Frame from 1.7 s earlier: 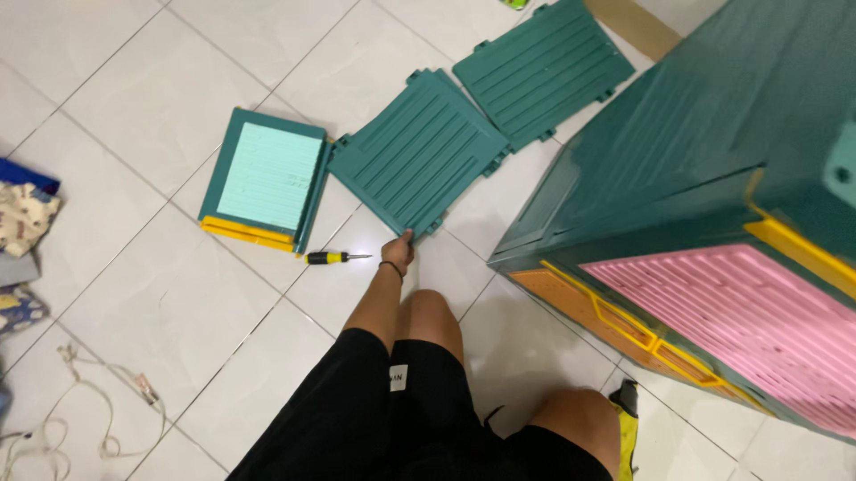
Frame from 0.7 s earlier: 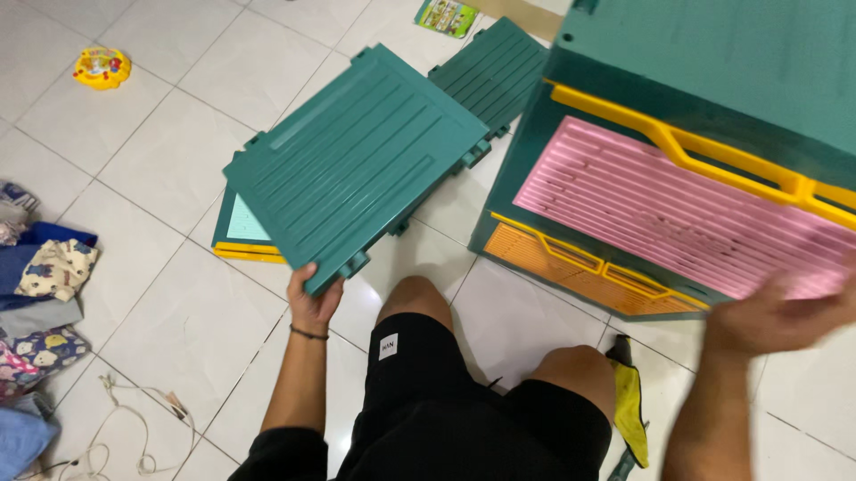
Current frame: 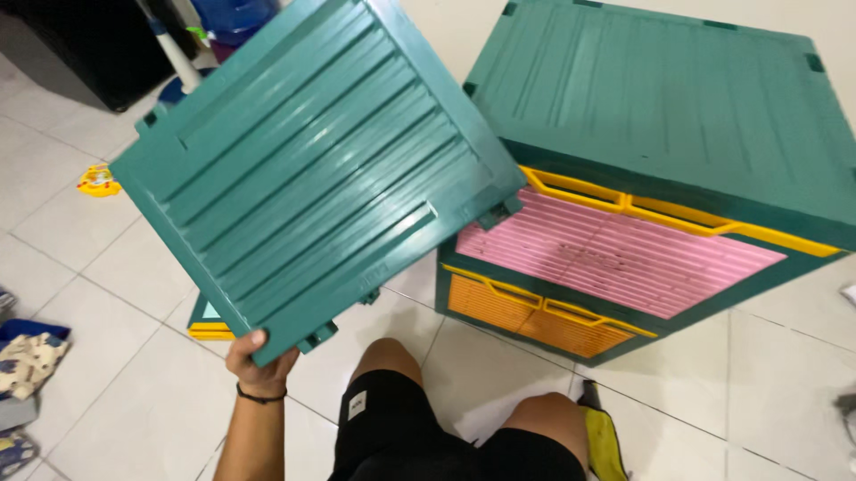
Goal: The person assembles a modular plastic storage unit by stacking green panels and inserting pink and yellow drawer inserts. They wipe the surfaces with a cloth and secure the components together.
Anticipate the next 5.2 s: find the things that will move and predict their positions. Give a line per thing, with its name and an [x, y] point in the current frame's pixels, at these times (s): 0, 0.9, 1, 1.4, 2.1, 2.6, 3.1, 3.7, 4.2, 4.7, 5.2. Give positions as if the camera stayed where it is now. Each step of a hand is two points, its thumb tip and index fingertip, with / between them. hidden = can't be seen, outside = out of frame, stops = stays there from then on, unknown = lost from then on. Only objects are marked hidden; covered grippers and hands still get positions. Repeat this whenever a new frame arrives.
green ribbed plastic panel: [318, 171] outside outside [646, 3] outside outside outside outside outside outside outside
yellow and gray cloth: [601, 436] [793, 339] [834, 319] outside outside outside outside outside outside outside outside
left hand: [261, 332]/[268, 279] [492, 51]/[505, 46] [508, 49]/[517, 57] [532, 9]/[521, 42] outside outside outside [606, 26]/outside [629, 10]/outside [622, 14]/outside [563, 43]/outside
right hand: [610, 428]/[646, 440] [758, 430]/[798, 450] [830, 439]/outside outside outside outside outside outside outside outside outside

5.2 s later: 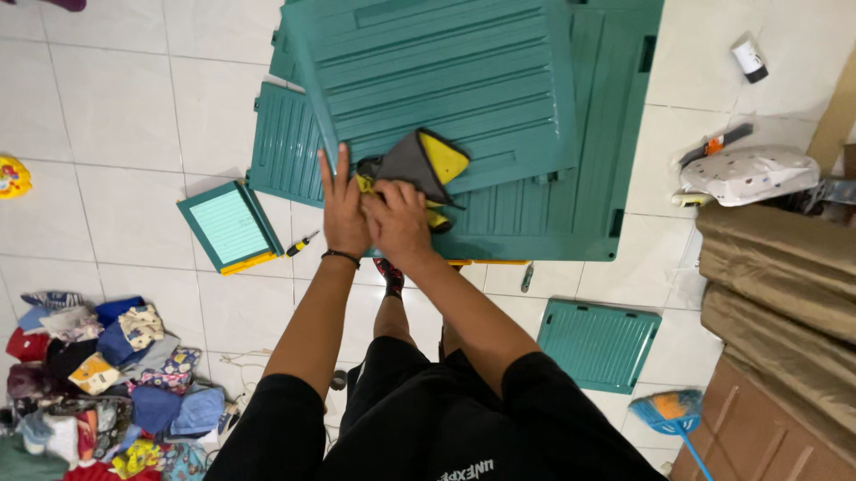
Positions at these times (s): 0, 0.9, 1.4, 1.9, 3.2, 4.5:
yellow and gray cloth: [415, 171] [416, 179] [556, 115] [399, 138] [472, 11] [349, 57]
left hand: [382, 197]/[366, 173] [381, 196]/[363, 165] [412, 224]/[336, 153] [392, 204]/[332, 156] [406, 205]/[335, 126] [408, 199]/[321, 126]
right hand: [375, 214]/[370, 200] [377, 212]/[373, 197] [504, 143]/[510, 124] [376, 190]/[366, 169] [415, 30]/outside [331, 121]/[310, 93]

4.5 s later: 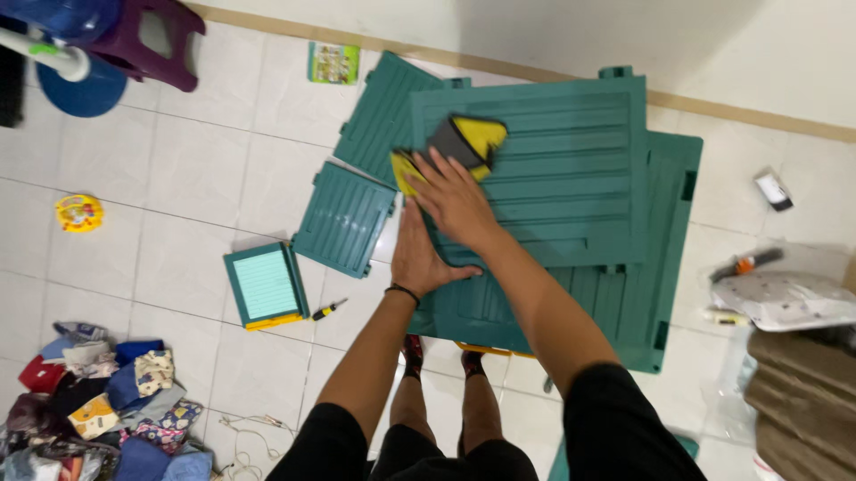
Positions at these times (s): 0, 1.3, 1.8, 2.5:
green ribbed plastic panel: [531, 175] [553, 177] [548, 178] [541, 182]
yellow and gray cloth: [452, 150] [497, 200] [682, 206] [638, 138]
left hand: [480, 277]/[413, 201] [490, 272]/[439, 200] [497, 282]/[438, 199] [498, 285]/[464, 205]
right hand: [425, 199]/[412, 174] [461, 231]/[463, 205] [636, 218]/[654, 198] [594, 165]/[599, 144]

